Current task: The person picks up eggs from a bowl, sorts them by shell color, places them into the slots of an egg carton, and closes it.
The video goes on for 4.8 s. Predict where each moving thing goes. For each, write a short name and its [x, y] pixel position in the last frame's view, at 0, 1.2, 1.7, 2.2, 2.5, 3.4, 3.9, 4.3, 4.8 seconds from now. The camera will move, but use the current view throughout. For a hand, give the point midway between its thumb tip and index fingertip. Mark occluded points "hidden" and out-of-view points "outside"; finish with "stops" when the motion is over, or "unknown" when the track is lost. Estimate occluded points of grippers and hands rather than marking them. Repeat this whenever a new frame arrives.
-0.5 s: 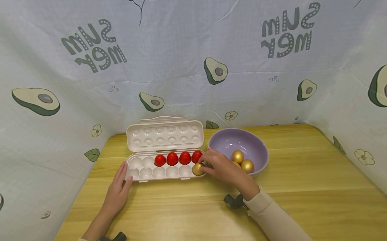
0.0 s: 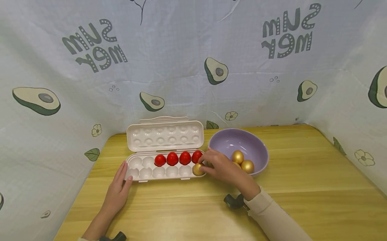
right hand: [206, 168] [214, 156] [225, 152] [233, 149] [236, 149] [240, 151] [240, 155] [240, 158] [240, 159]

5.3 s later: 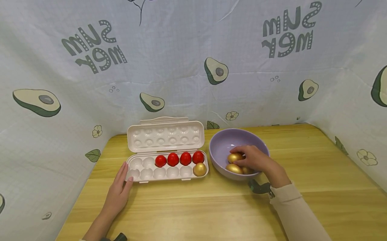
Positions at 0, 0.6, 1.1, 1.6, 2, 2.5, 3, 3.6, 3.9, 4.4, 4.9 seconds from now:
golden egg: [235, 158] [235, 157] [234, 155] [233, 150] [231, 150] [227, 149] [223, 149] [216, 149] [212, 151] [203, 154] [200, 156]
right hand: [240, 159] [240, 159] [239, 156] [239, 153] [238, 152] [233, 152] [229, 152] [221, 152] [218, 152] [210, 154] [206, 156]

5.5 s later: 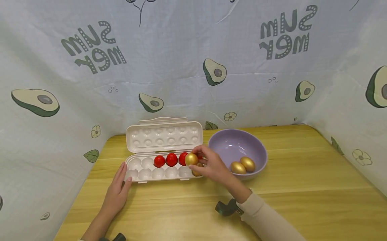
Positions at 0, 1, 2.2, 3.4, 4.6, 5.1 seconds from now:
golden egg: [192, 160] [187, 166] [186, 169] stops
right hand: [197, 161] [191, 167] [191, 170] [192, 167] [207, 155] [215, 151]

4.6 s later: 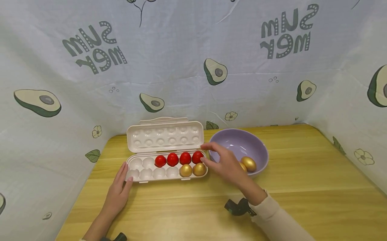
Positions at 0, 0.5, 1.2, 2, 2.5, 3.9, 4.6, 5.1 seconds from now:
right hand: [208, 154] [216, 151] [228, 146] [236, 150] [239, 155] [240, 164] [241, 168] [242, 169]

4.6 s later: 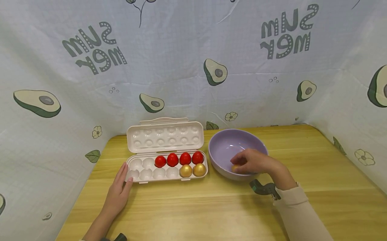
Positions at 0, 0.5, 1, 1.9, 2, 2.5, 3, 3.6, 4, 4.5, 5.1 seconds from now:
golden egg: [238, 168] [239, 168] [240, 167] [238, 167] [237, 166] [234, 161] [232, 158] [228, 156] [225, 153] [220, 150] [212, 151]
right hand: [241, 169] [242, 170] [243, 169] [242, 168] [241, 168] [238, 164] [236, 161] [232, 158] [229, 155] [225, 152] [217, 153]

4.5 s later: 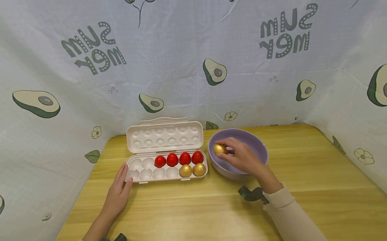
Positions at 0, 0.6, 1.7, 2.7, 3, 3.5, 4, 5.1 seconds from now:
golden egg: [220, 150] [212, 151] [192, 149] [180, 152] [179, 154] [176, 159] [173, 162] [173, 169]
right hand: [224, 152] [217, 152] [196, 149] [185, 152] [183, 154] [179, 159] [177, 163] [175, 171]

